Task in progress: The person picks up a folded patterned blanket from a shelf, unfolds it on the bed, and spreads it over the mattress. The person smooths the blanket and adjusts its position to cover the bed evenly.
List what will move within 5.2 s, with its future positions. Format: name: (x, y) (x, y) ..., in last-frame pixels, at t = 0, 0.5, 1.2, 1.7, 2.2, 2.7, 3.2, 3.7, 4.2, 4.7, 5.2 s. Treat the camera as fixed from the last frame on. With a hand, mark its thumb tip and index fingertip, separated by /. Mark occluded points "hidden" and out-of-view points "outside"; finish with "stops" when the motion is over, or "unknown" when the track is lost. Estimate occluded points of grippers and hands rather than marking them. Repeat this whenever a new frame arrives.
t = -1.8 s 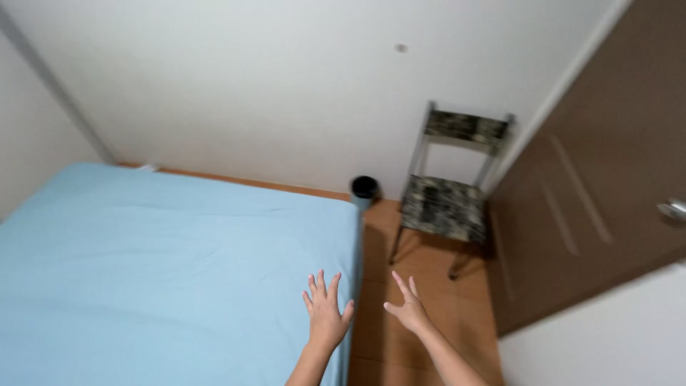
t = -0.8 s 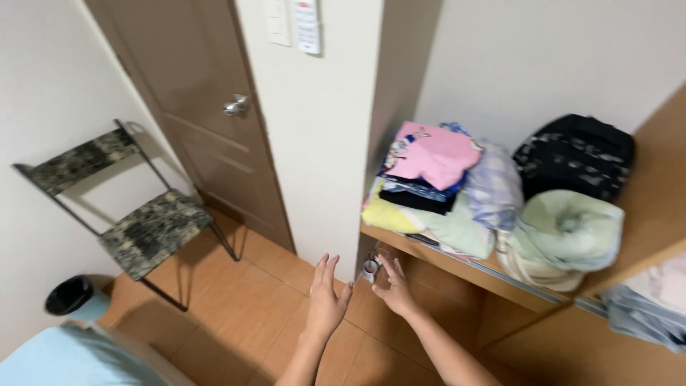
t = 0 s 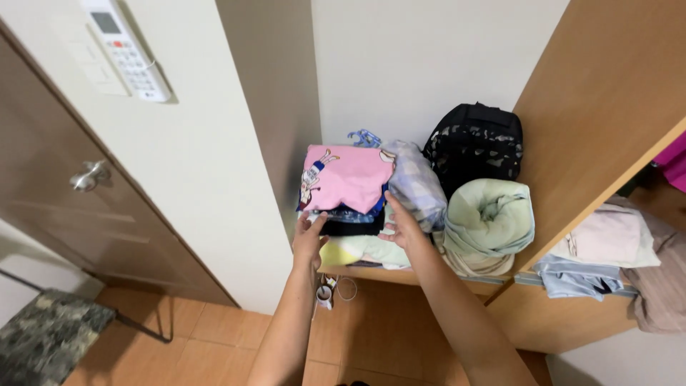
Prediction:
stack of folded clothes with pink shirt: (345, 186) (354, 190) (364, 192) (393, 223) (490, 271) (671, 326) (609, 247) (484, 188) (502, 126) stops
pastel patterned blanket: (359, 250) (359, 250) (359, 250) (359, 250) (359, 250) (359, 250) (359, 250) (359, 250) (359, 250) (359, 250) (275, 156)
left hand: (324, 215)/(308, 212) (325, 187)/(310, 188) (339, 207)/(315, 202) (364, 247)/(345, 221) (441, 305)/(436, 277) (588, 341)/(595, 312) (566, 275)/(563, 244) (483, 240)/(474, 214) (420, 223)/(421, 218) (305, 197)/(310, 199) (287, 186)/(295, 191)
right hand: (387, 193)/(394, 201) (379, 189)/(389, 201) (392, 197)/(421, 184) (433, 238)/(464, 212) (549, 316)/(561, 291) outside (642, 275)/(635, 258) (507, 224)/(515, 204) (434, 211)/(432, 204) (330, 202)/(327, 207) (313, 191)/(313, 197)

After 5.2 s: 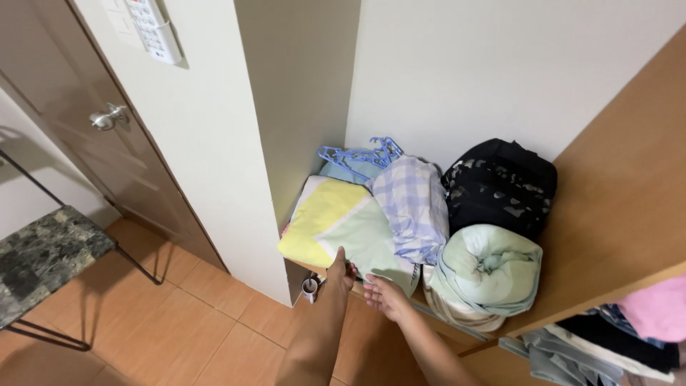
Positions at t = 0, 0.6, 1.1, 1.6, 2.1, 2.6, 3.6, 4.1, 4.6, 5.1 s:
pastel patterned blanket: (343, 231) (398, 204) (303, 208) (259, 205) (129, 268) outside outside outside outside outside
left hand: (341, 247)/(347, 256) (362, 219)/(363, 221) (292, 223)/(294, 223) (256, 192)/(255, 192) (132, 249)/(128, 243) outside outside outside outside outside
right hand: (370, 276)/(366, 277) (385, 230)/(366, 235) (321, 234)/(309, 229) (338, 261)/(337, 265) (290, 238)/(273, 243) (184, 251)/(173, 258) outside outside outside outside

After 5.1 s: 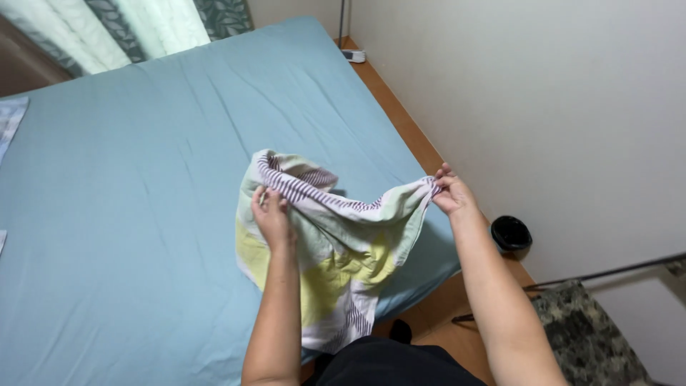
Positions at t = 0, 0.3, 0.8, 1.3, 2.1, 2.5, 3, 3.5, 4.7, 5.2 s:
pastel patterned blanket: (327, 247) (323, 231) (345, 230) (340, 239) (349, 242) (345, 261) (337, 268) (309, 295) (294, 264) (295, 249)
left hand: (272, 194)/(264, 188) (413, 217)/(397, 203) (378, 195)/(379, 198) (380, 187)/(384, 191) (393, 207)/(391, 210) (392, 226)/(374, 221) (386, 234)/(371, 231) (371, 302)/(352, 308) (343, 265)/(328, 275) (313, 212)/(310, 222)
right hand: (436, 182)/(444, 166) (410, 187)/(414, 171) (422, 190)/(418, 176) (415, 226)/(425, 204) (399, 181)/(392, 188) (390, 215)/(382, 212) (389, 247)/(376, 239) (352, 237)/(355, 244) (309, 160)/(308, 165) (316, 170)/(303, 164)

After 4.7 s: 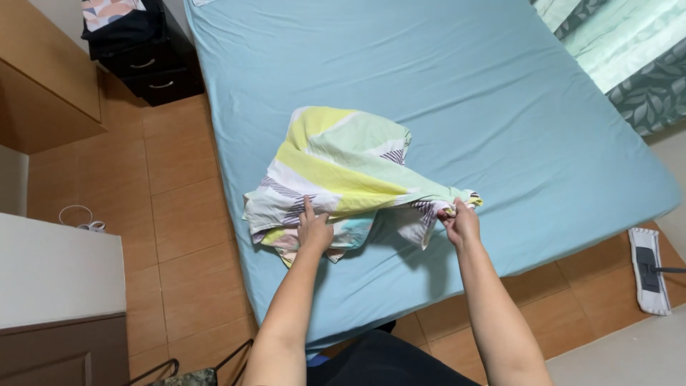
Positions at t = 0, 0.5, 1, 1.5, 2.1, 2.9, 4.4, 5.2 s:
pastel patterned blanket: (338, 180) (355, 183) (370, 191) (366, 195) (391, 197) (395, 202) (363, 215) (373, 208)
left hand: (333, 227)/(327, 213) (386, 195)/(379, 195) (406, 204)/(409, 193) (359, 243)/(359, 235) (455, 222)/(454, 219) (408, 248)/(405, 232) (446, 229)/(445, 227) (435, 210)/(435, 205)
right hand: (457, 198)/(452, 197) (450, 210)/(459, 197) (395, 245)/(388, 244) (441, 223)/(423, 217) (407, 259)/(420, 250) (468, 243)/(456, 238) (437, 216)/(434, 218) (453, 222)/(458, 228)

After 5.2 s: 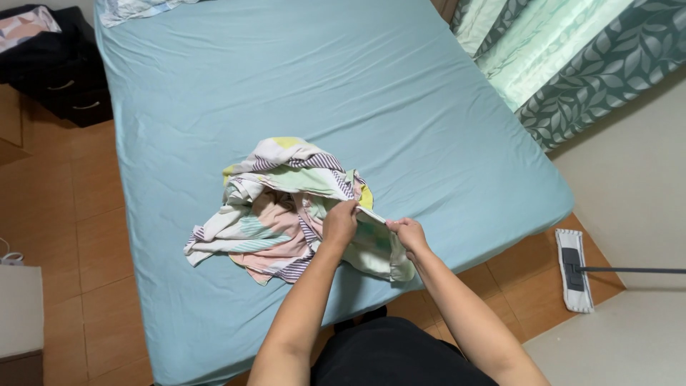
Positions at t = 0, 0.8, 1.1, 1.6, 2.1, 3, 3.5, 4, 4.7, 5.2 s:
pastel patterned blanket: (300, 212) (311, 209) (311, 217) (320, 221) (332, 222) (339, 220) (345, 214) (355, 220) (373, 221) (370, 218)
left hand: (358, 210)/(359, 205) (376, 218)/(376, 213) (400, 219)/(399, 215) (366, 218)/(362, 207) (365, 244)/(358, 236) (394, 218)/(384, 208) (418, 237)/(405, 209) (441, 217)/(427, 206) (512, 171)/(503, 172) (439, 223)/(436, 223)
right hand: (385, 221)/(391, 227) (410, 205)/(399, 215) (405, 210)/(397, 221) (456, 178)/(451, 174) (498, 170)/(493, 172) (442, 177)/(435, 182) (519, 155)/(510, 152) (598, 147)/(586, 138) (486, 192)/(489, 170) (566, 132)/(565, 126)

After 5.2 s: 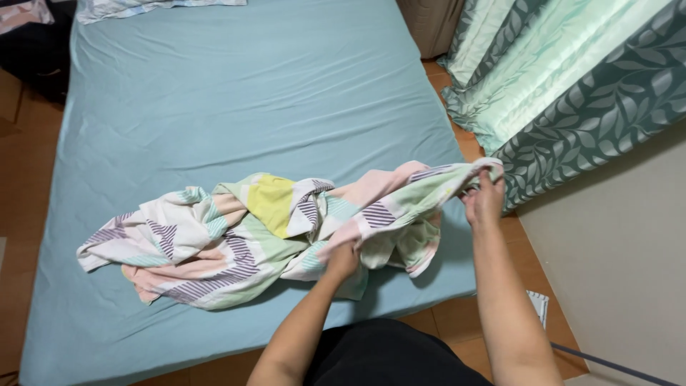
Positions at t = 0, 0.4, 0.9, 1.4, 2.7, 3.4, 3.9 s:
pastel patterned blanket: (279, 236) (259, 241) (274, 226) (296, 222) (313, 196) (313, 201) (305, 212)
left hand: (359, 248)/(359, 248) (346, 192)/(348, 188) (337, 246)/(337, 233) (344, 273)/(363, 256) (288, 246)/(297, 242) (251, 213)/(249, 201) (208, 226)/(207, 219)
right hand: (482, 169)/(486, 163) (365, 250)/(376, 226) (376, 216)/(366, 211) (483, 215)/(471, 191) (305, 256)/(305, 247) (272, 282)/(274, 271) (244, 288)/(249, 287)

